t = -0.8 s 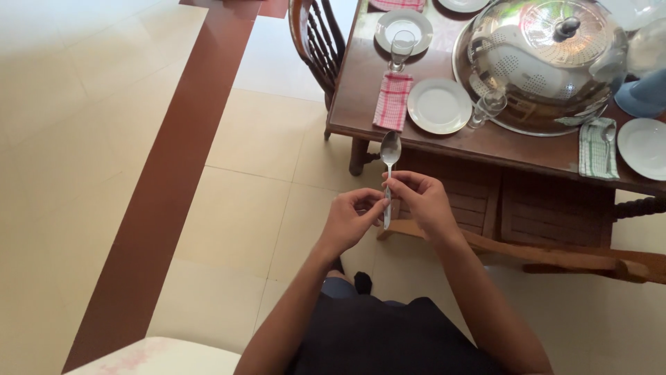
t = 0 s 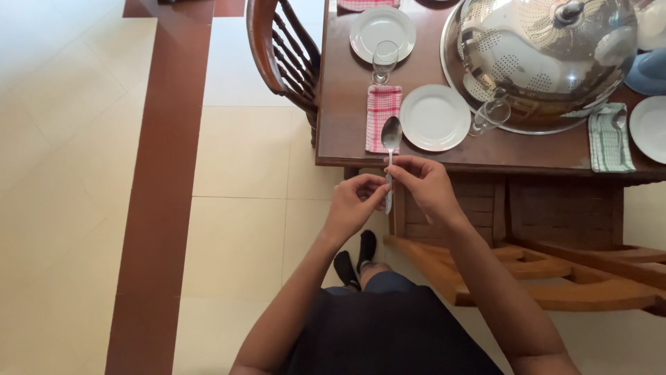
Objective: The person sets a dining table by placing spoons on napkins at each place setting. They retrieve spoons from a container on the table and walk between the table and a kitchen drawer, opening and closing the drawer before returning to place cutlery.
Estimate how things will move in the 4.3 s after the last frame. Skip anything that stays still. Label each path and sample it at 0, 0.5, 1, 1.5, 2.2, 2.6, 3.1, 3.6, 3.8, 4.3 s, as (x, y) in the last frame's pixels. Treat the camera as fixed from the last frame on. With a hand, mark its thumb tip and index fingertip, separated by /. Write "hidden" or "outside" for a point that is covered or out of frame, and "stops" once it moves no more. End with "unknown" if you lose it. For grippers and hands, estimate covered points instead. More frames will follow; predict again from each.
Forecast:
metal spoon: (390, 156) (403, 111) (400, 100) (394, 107) stops
left hand: (387, 188)/(387, 185) (401, 138)/(400, 137) (398, 121)/(396, 120) (392, 127)/(391, 124) (390, 130)/(391, 126) (388, 129)/(391, 125) (390, 124)/(392, 122) stops
right hand: (386, 168)/(387, 160) (400, 124)/(402, 117) (398, 110)/(400, 104) (392, 116)/(395, 111) stops

